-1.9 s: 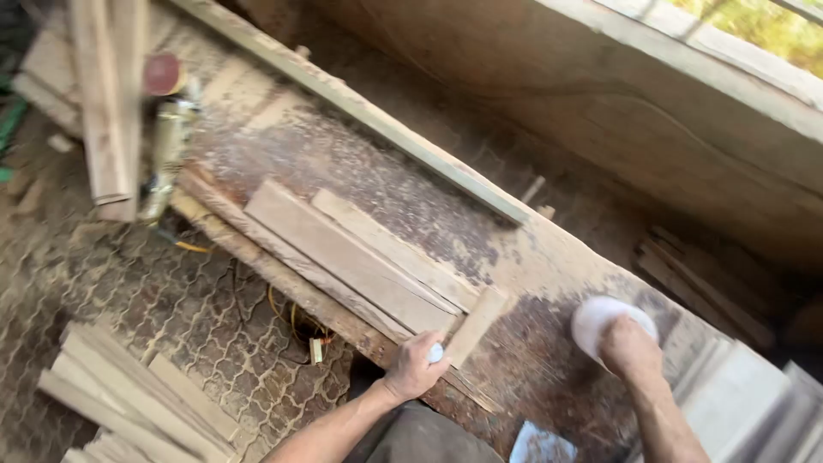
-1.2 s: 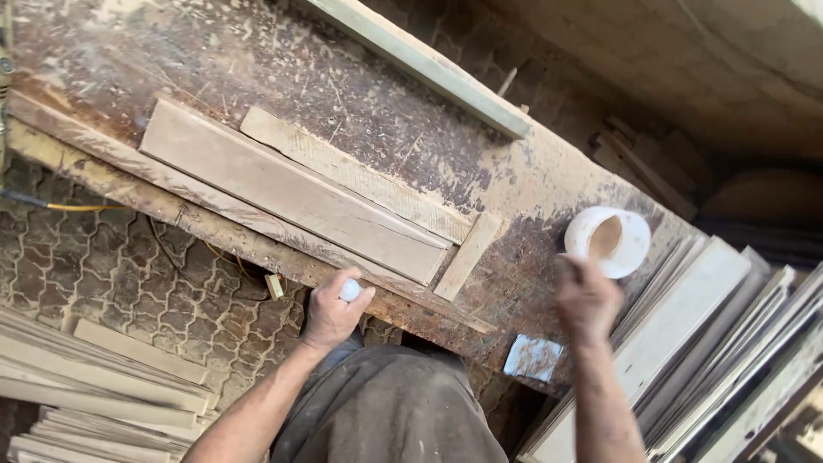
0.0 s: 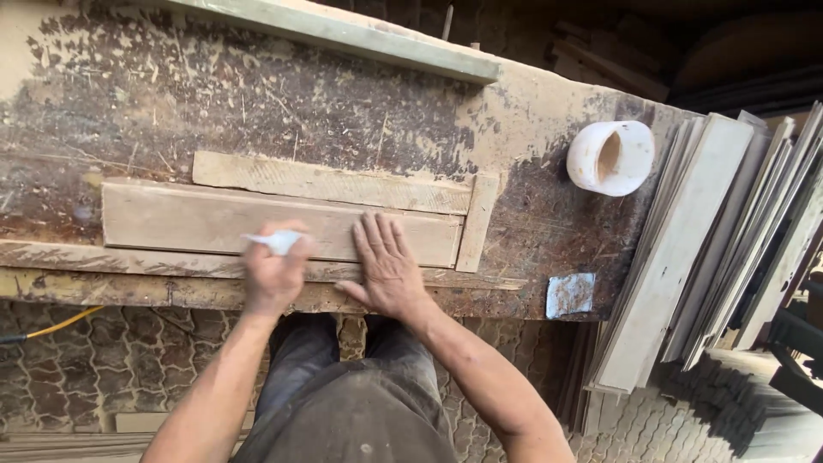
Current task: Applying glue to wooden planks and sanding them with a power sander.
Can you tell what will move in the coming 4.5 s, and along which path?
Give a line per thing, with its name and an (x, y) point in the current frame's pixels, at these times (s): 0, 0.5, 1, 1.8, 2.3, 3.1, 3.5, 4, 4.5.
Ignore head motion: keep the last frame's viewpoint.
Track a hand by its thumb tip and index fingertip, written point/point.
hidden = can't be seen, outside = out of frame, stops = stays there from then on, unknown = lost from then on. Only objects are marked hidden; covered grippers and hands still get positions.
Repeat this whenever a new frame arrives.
small white glue bottle: (280, 240) (219, 225) (432, 275) (459, 252) (424, 254) (350, 258) (290, 267) (163, 269) (206, 283)
left hand: (307, 241)/(303, 235) (242, 225)/(230, 216) (438, 285)/(425, 283) (467, 259)/(452, 265) (431, 259)/(417, 272) (358, 262)/(347, 269) (299, 271)/(292, 276) (173, 270)/(177, 277) (216, 288)/(207, 290)
right hand: (342, 276)/(369, 214) (316, 287)/(337, 217) (458, 269)/(478, 219) (462, 263)/(483, 214) (456, 264)/(478, 215) (443, 265)/(467, 216) (436, 266)/(457, 216) (433, 273)/(453, 220) (438, 267)/(455, 219)

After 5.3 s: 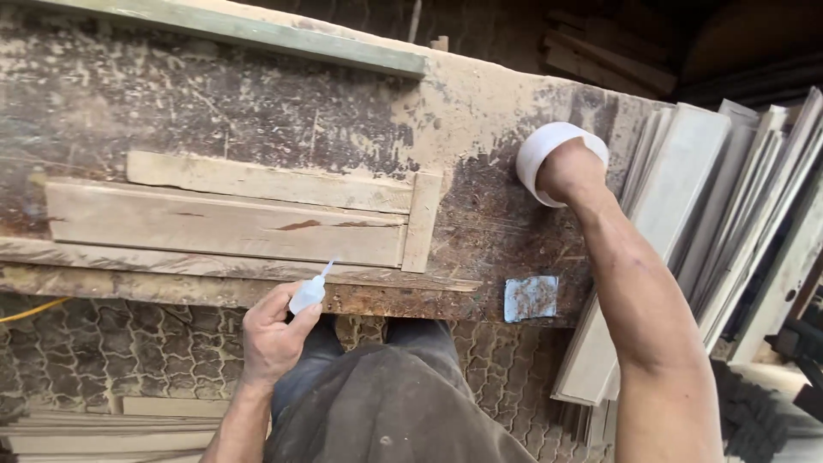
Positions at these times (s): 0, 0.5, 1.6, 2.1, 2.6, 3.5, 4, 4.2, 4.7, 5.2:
small white glue bottle: (309, 295) (261, 296) (202, 233) (201, 248) (190, 231) (360, 264) (351, 263) (332, 268) (285, 272) outside
wide cracked wooden plank: (229, 225) (229, 225) (229, 225) (229, 225) (229, 225) (229, 225) (229, 225) (229, 225) (229, 225) (204, 251)
light blue sandpaper piece: (530, 297) (530, 297) (395, 290) (371, 268) (289, 271) (498, 280) (500, 281) (501, 280) (492, 279) (492, 279)
left hand: (316, 307)/(313, 286) (277, 316)/(263, 276) (219, 235)/(216, 230) (223, 246)/(215, 235) (208, 243)/(205, 226) (368, 273)/(359, 270) (360, 272)/(350, 272) (341, 275)/(334, 275) (293, 279)/(285, 280) outside
right hand: (550, 166)/(551, 168) (468, 219)/(461, 225) (389, 291)/(389, 277) (369, 269)/(369, 244) (299, 280)/(300, 252) (477, 281)/(506, 259) (476, 282)/(505, 261) (476, 281)/(507, 260) (436, 292)/(480, 269) (177, 270)/(181, 222)

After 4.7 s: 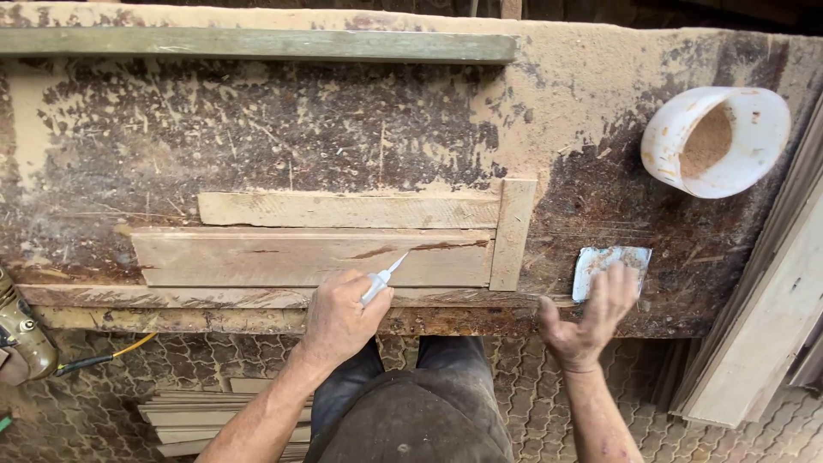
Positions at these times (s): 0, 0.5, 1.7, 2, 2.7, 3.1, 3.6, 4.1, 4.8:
small white glue bottle: (377, 284) (100, 255) (112, 263) (102, 259) (97, 241) (83, 242) (144, 264) (302, 300) (295, 270)
wide cracked wooden plank: (315, 257) (290, 258) (292, 268) (293, 267) (296, 241) (282, 244) (300, 233) stops
left hand: (386, 292)/(377, 292) (108, 268)/(107, 263) (119, 274)/(125, 280) (111, 272)/(118, 270) (105, 247)/(106, 256) (92, 251)/(98, 259) (123, 265)/(136, 253) (310, 307)/(300, 291) (304, 279)/(300, 262)
right hand: (543, 295)/(601, 271) (269, 288)/(267, 239) (283, 306)/(266, 290) (271, 312)/(256, 297) (310, 279)/(318, 243) (332, 269)/(359, 223) (685, 200)/(676, 195) (689, 163)/(688, 159) (530, 283)/(549, 259)

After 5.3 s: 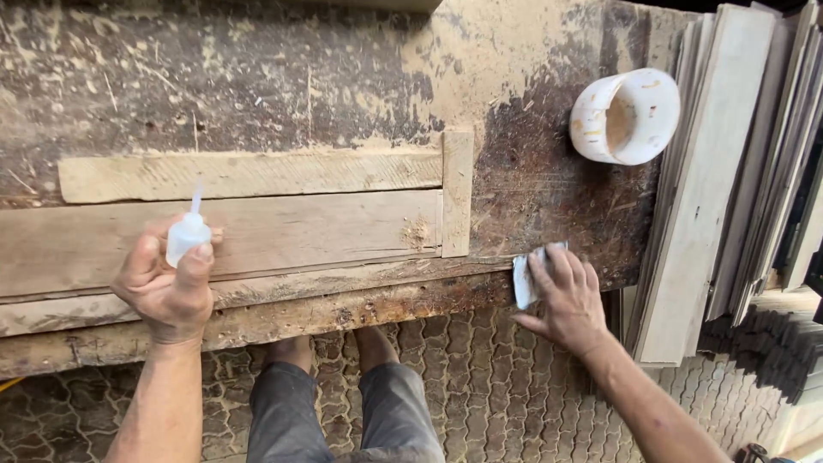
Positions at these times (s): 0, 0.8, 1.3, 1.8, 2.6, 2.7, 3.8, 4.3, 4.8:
small white glue bottle: (188, 239) (183, 233) (189, 228) (178, 216) (307, 241) (306, 243) (242, 230) (230, 231) (226, 241)
light blue sandpaper piece: (539, 273) (328, 272) (364, 257) (370, 270) (535, 230) (535, 230) (520, 265) (515, 259) (405, 234)
left hand: (202, 244)/(199, 234) (196, 237)/(188, 222) (206, 232)/(193, 210) (196, 231)/(179, 198) (323, 254)/(311, 221) (321, 255)/(308, 224) (253, 236)/(247, 212) (242, 241)/(234, 215) (238, 250)/(230, 223)
right hand: (514, 323)/(532, 257) (362, 282)/(350, 237) (377, 275)/(363, 236) (367, 284)/(368, 255) (594, 81)/(588, 85) (617, 72)/(612, 76) (503, 290)/(515, 260) (519, 276)/(523, 247) (394, 253)/(396, 221)

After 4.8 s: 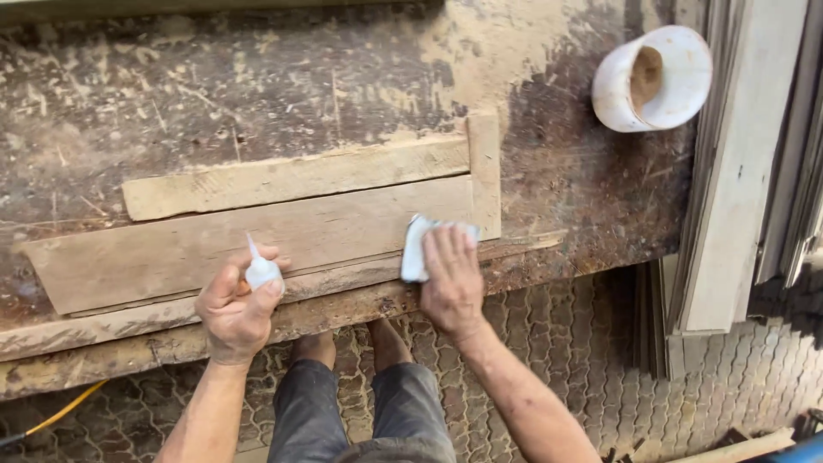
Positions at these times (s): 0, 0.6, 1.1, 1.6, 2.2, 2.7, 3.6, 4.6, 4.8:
small white glue bottle: (264, 274) (250, 279) (395, 289) (444, 268) (433, 269) (405, 274) (401, 291) (364, 288) (341, 297)
light blue sandpaper piece: (433, 248) (428, 248) (574, 215) (599, 206) (598, 203) (599, 202) (601, 201) (598, 199) (593, 200)
left hand: (276, 282)/(266, 256) (257, 289)/(249, 256) (414, 305)/(400, 295) (458, 275)/(439, 288) (447, 278)/(430, 288) (422, 280)/(406, 289) (418, 300)/(405, 299) (381, 290)/(368, 299) (358, 300)/(344, 307)
right hand: (423, 267)/(423, 237) (405, 263)/(422, 234) (577, 223)/(583, 201) (584, 227)/(595, 199) (583, 225)/(595, 200) (583, 224)/(597, 196) (584, 223)/(600, 194) (578, 221)/(597, 193) (565, 224)/(596, 194)

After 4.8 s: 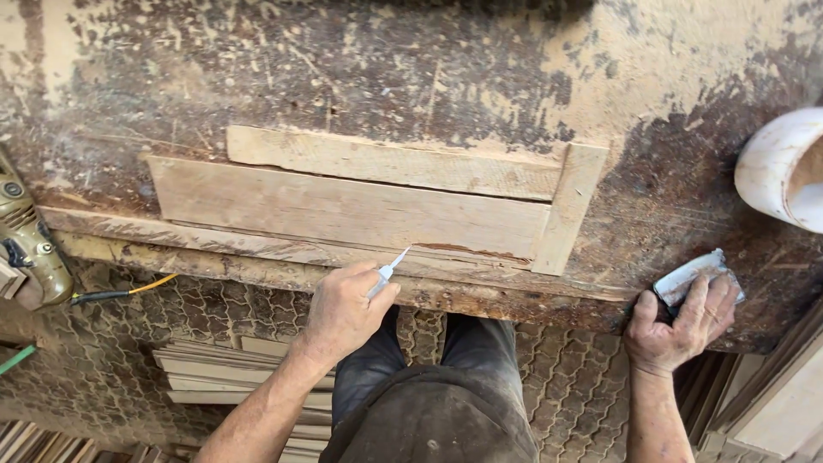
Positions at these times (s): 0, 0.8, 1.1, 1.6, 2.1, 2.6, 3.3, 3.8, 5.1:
small white glue bottle: (381, 279) (145, 327) (134, 306) (188, 308) (358, 260) (400, 248) (493, 255) (453, 254) (358, 239)
wide cracked wooden plank: (347, 213) (321, 213) (306, 209) (309, 205) (328, 204) stops
light blue sandpaper piece: (696, 280) (704, 291) (704, 291) (704, 291) (704, 291) (704, 291) (704, 291) (704, 291) (657, 336)
left hand: (393, 288)/(380, 288) (160, 338)/(148, 307) (149, 315)/(143, 281) (200, 321)/(196, 284) (371, 276)/(358, 252) (409, 252)/(405, 251) (505, 260)/(486, 269) (463, 260)/(451, 274) (376, 250)/(365, 218)
right hand: (647, 292)/(704, 275) (336, 222)/(340, 211) (329, 241)/(313, 214) (316, 235)/(312, 190) (405, 313)/(419, 287) outside (816, 167)/(812, 152) outside (636, 356)/(686, 331)

